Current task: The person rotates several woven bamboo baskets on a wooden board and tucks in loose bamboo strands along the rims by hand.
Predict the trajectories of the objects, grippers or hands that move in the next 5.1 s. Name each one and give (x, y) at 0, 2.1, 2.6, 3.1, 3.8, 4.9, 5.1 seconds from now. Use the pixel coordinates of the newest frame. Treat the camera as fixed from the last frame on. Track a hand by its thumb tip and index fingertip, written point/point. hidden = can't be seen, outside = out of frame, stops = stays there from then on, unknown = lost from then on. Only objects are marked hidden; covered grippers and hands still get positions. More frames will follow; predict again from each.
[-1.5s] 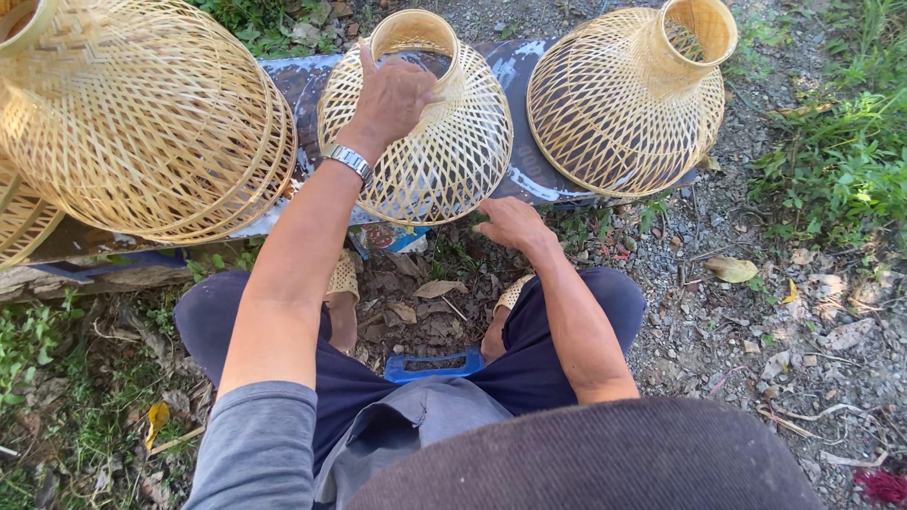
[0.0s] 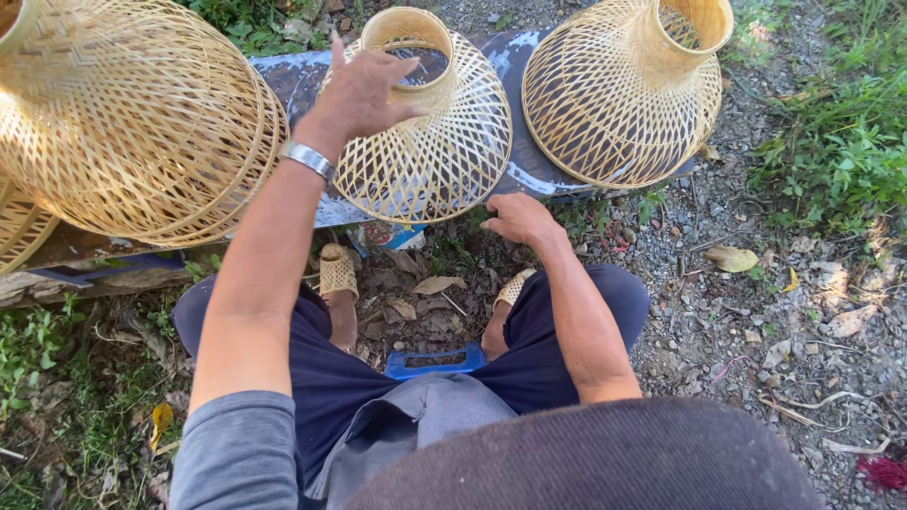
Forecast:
woven bamboo basket with narrow neck: (417, 125) hidden hidden (132, 93) stops
woven bamboo basket with narrow neck: (625, 92) (625, 92) (625, 92) (625, 92) (625, 92) (480, 94) (482, 98)
right hand: (486, 227)/(493, 211) (487, 253)/(492, 237) (482, 256)/(486, 238) (481, 253)/(485, 234) (585, 134)/(601, 104) (514, 66)/(514, 49) (547, 125)/(557, 101)

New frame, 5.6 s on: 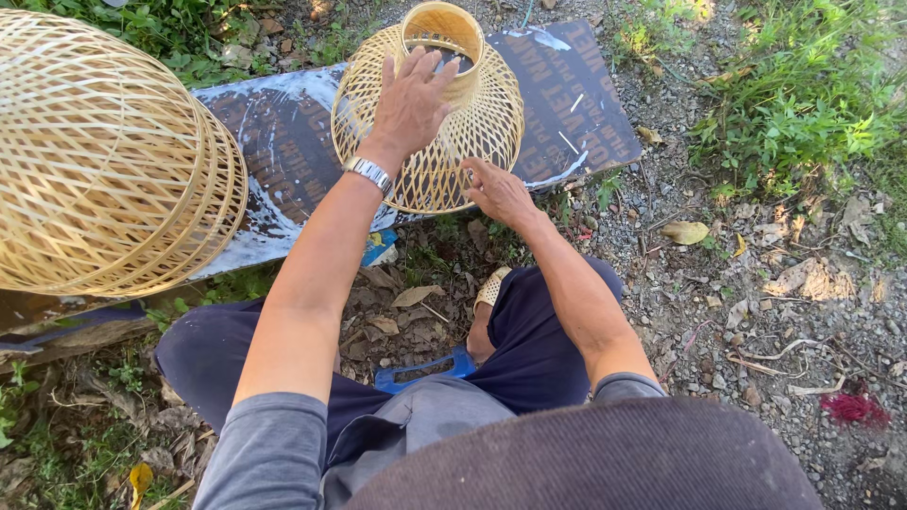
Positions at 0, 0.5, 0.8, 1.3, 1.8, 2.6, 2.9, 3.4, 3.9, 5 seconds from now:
woven bamboo basket with narrow neck: (428, 113) (428, 116) (428, 116) (426, 116) (426, 117) (420, 120) (419, 120) (420, 123) (419, 134) (408, 128)
left hand: (452, 107)/(454, 59) (448, 90)/(442, 86) (447, 87)/(441, 87) (444, 88)/(438, 88) (445, 89)/(438, 88) (435, 98)/(435, 88) (432, 94)/(431, 93) (432, 96)/(429, 96) (412, 109)/(414, 99) (430, 96)/(418, 101)
right hand: (466, 195)/(467, 166) (462, 193)/(465, 169) (462, 193)/(466, 170) (459, 194)/(462, 171) (450, 203)/(446, 177) (471, 191)/(470, 169) (465, 195)/(463, 172) (469, 197)/(463, 179) (455, 194)/(460, 185) (483, 181)/(484, 167)

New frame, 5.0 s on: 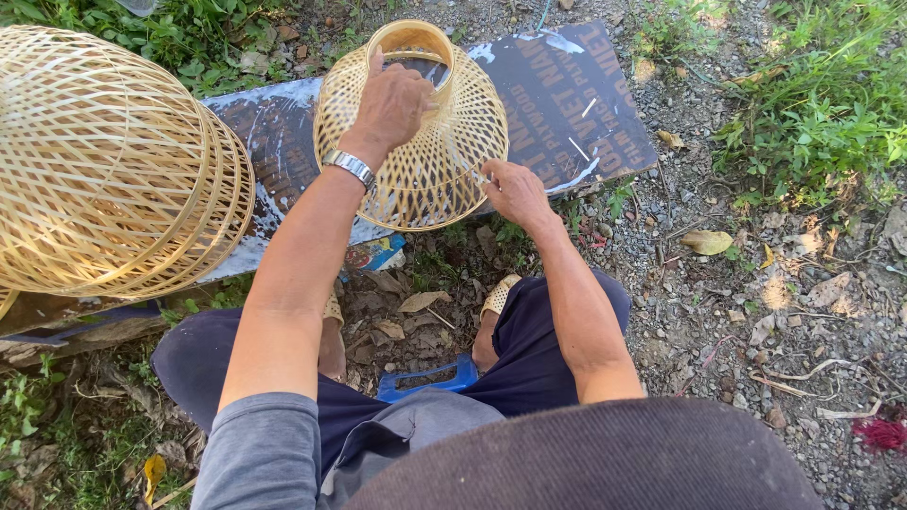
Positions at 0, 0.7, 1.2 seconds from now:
right hand: (486, 185)/(488, 171) (457, 207)/(450, 178) (459, 204)/(450, 181)

